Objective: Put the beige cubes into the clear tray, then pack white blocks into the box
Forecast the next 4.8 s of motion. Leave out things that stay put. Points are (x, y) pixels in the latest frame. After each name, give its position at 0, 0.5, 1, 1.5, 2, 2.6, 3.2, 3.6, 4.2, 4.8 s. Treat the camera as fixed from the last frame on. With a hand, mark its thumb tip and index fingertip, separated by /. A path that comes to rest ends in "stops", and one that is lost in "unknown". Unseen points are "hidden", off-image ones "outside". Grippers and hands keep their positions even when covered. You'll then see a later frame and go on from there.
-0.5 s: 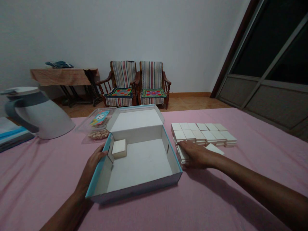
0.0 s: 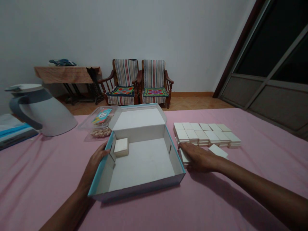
stack of white blocks: (185, 157) (178, 134) (137, 150) (137, 150) (137, 150) (138, 150) (138, 149) (138, 149) (133, 145) (135, 142)
right hand: (189, 168)/(180, 151) (181, 144)/(178, 135) (139, 159)/(135, 144) (139, 158)/(137, 141) (142, 158)/(138, 143) (142, 157)/(138, 144) (141, 158)/(138, 143) (153, 155)/(153, 150) (141, 156)/(141, 155) (171, 130)/(171, 132)

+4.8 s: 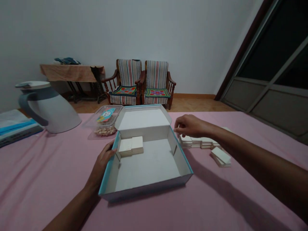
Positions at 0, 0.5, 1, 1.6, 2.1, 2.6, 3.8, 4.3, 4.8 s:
stack of white blocks: (221, 157) (221, 157) (221, 157) (221, 157) (221, 157) (221, 157) (222, 153) (228, 155) (238, 162)
right hand: (175, 131)/(176, 133) (193, 133)/(191, 130) (208, 132)/(205, 131) (214, 136)/(210, 135) (202, 122)/(202, 121) (188, 121)/(191, 127) (213, 151)/(221, 149) (222, 157)/(225, 154) (206, 129)/(205, 127)

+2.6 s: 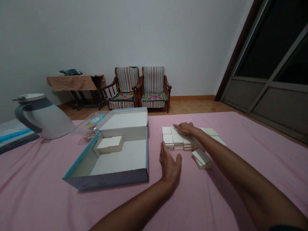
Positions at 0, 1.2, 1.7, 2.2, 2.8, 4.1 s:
stack of white blocks: (202, 158) (200, 155) (208, 158) (217, 164) stops
right hand: (173, 125)/(179, 129) (193, 154)/(202, 151) (203, 160)/(207, 156) (186, 131)/(188, 130) (178, 126)/(181, 130) (177, 134)/(178, 134)

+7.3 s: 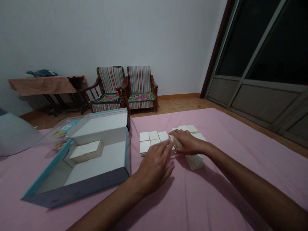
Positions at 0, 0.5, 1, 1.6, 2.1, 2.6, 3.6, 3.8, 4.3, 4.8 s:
stack of white blocks: (144, 137) (144, 137) (142, 137) (142, 138) (143, 136) (144, 137) (105, 152) (103, 152) (102, 150) (102, 149)
right hand: (178, 150)/(169, 136) (159, 143)/(155, 129) (139, 148)/(141, 135) (142, 151)/(141, 135) (142, 145)/(143, 130) (141, 143)/(144, 133) (106, 159)/(105, 147) (106, 160)/(106, 146) (112, 165)/(108, 168) (111, 151)/(112, 150)

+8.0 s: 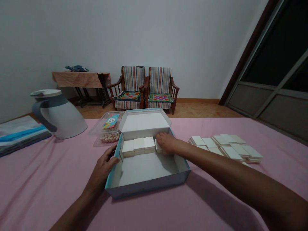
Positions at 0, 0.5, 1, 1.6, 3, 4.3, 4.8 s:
stack of white blocks: (159, 145) (159, 144) (158, 143) (158, 142) (175, 147) stops
stack of white blocks: (217, 152) (217, 152) (217, 152) (217, 152) (219, 155) (221, 155) (230, 149)
left hand: (118, 158)/(120, 142) (119, 157)/(120, 141) (119, 157)/(121, 141) (119, 156)/(120, 142) (120, 152)/(119, 141) unknown

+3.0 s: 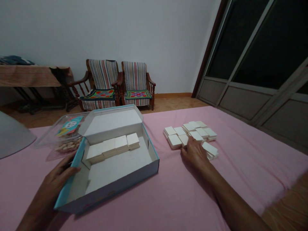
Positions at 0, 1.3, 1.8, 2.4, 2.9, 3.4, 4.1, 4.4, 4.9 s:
stack of white blocks: (185, 141) (186, 141) (189, 135) (126, 171) (120, 170) (118, 172) (113, 173) (115, 172) (115, 172)
right hand: (185, 146)/(188, 142) (186, 147)/(191, 143) (187, 141)/(191, 136) (130, 185)/(135, 167) (124, 187)/(124, 166) (134, 184)/(132, 177) (138, 185)/(117, 189) (140, 171)/(131, 170) (187, 135)/(184, 134)

